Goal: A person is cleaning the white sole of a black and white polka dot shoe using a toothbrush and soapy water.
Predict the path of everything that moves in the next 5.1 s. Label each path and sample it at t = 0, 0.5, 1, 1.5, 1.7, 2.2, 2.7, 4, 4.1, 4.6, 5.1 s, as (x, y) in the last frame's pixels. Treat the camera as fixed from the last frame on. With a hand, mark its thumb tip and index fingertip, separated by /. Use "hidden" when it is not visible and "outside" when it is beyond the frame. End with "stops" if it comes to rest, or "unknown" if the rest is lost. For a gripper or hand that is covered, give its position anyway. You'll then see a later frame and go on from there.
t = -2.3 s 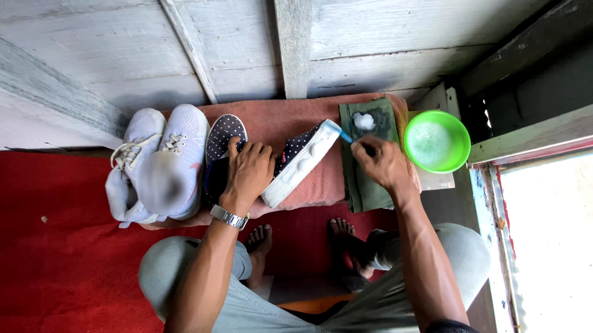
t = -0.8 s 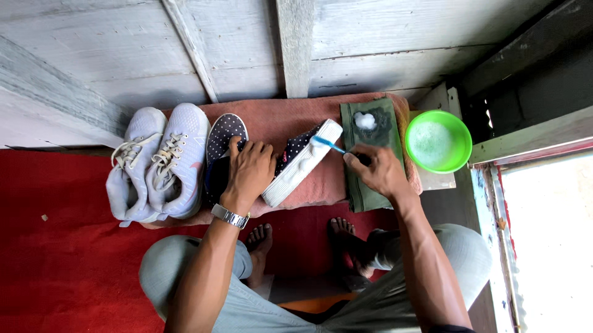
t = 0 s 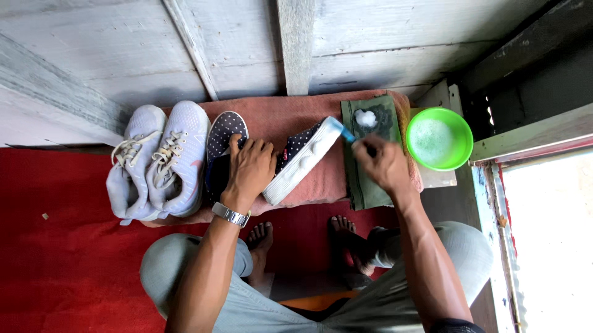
blue toothbrush: (352, 140) (345, 144) (337, 151) (348, 142) (331, 157) (347, 141) (331, 158) (334, 154) (331, 158) (348, 141) (354, 136)
right hand: (355, 147)/(357, 150) (354, 150)/(357, 159) (342, 156)/(344, 164) (351, 150)/(356, 155) (336, 164)/(340, 167) (353, 150)/(357, 155) (338, 165)/(343, 171) (340, 165)/(343, 165) (338, 169)/(339, 165) (354, 154)/(356, 156) (357, 150)/(355, 163)

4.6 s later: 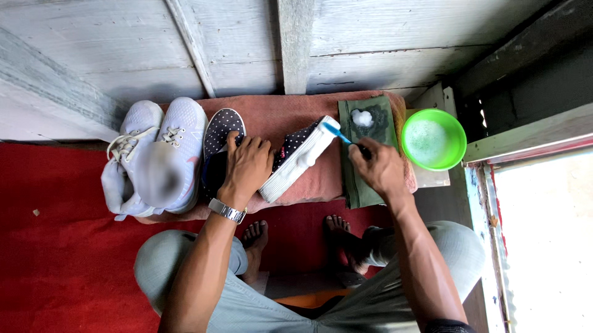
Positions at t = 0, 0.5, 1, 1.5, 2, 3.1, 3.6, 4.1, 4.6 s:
blue toothbrush: (346, 140) (351, 135) (342, 146) (322, 169) (326, 155) (331, 156) (343, 144) (334, 154) (344, 143)
right hand: (351, 153)/(353, 154) (355, 149)/(352, 161) (336, 161)/(328, 172) (312, 183)/(308, 191) (319, 174)/(319, 179) (339, 170)/(337, 164) (352, 151)/(350, 156) (344, 169)/(343, 165) (350, 153)/(352, 155)

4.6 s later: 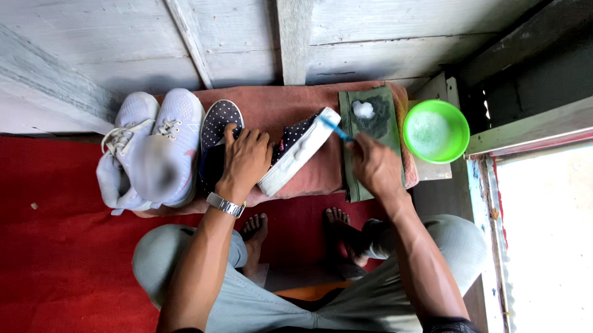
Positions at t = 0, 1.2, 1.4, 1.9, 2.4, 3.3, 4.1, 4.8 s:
blue toothbrush: (344, 136) (352, 127) (337, 137) (348, 129) (340, 133) (354, 124) (339, 136) (330, 146)
right hand: (350, 146)/(352, 148) (357, 140)/(358, 137) (348, 147)/(347, 152) (351, 140)/(357, 147) (349, 142)/(351, 147) (361, 133)/(359, 137) (349, 145)/(347, 146) (342, 166)/(341, 160)

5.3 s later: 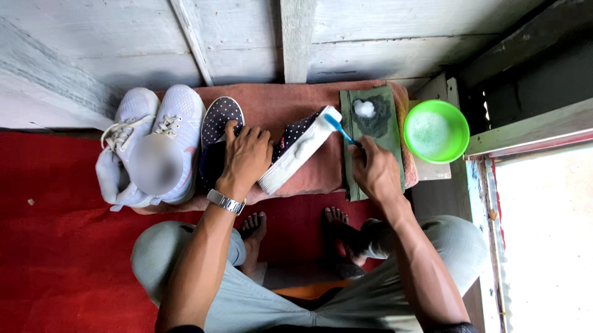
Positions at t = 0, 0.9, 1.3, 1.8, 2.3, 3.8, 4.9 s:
blue toothbrush: (347, 137) (330, 148) (312, 167) (330, 149) (334, 148) (334, 149) (326, 151)
right hand: (353, 150)/(356, 150) (339, 166)/(340, 164) (326, 181)/(325, 179) (341, 170)/(339, 160) (341, 166)/(342, 162) (341, 168)/(344, 164) (337, 180)/(341, 172)

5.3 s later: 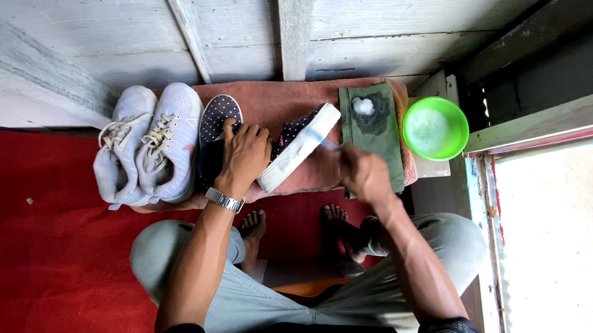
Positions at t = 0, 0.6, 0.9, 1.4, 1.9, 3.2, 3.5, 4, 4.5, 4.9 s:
blue toothbrush: (330, 145) (314, 162) (331, 148) (310, 166) (351, 132) (331, 146) (324, 149) (342, 129) (343, 136) (334, 141)
right hand: (340, 171)/(340, 160) (329, 178)/(326, 176) (344, 177)/(342, 161) (324, 185)/(322, 177) (359, 145)/(361, 150) (343, 169)/(346, 161) (340, 167)/(338, 161) (354, 143)/(353, 141) (347, 148)/(348, 151) (343, 155)/(343, 153)

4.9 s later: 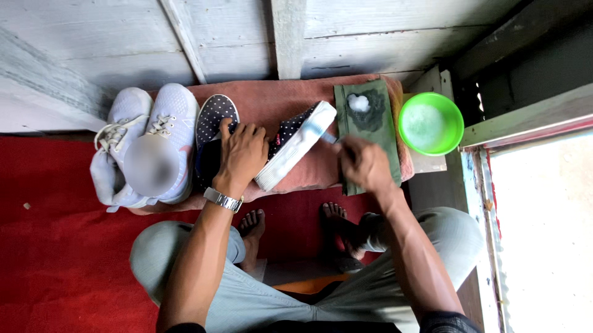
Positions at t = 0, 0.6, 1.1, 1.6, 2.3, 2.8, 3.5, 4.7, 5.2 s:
blue toothbrush: (331, 139) (342, 127) (335, 131) (346, 122) (349, 120) (335, 130) (346, 119) (340, 125) (348, 121)
right hand: (340, 152)/(339, 151) (350, 139)/(350, 139) (339, 140)/(340, 141) (352, 131)/(352, 133) (353, 131)/(355, 132) (338, 136)/(342, 145) (352, 129)/(351, 129) (342, 131)/(344, 135) (353, 130)/(349, 137)

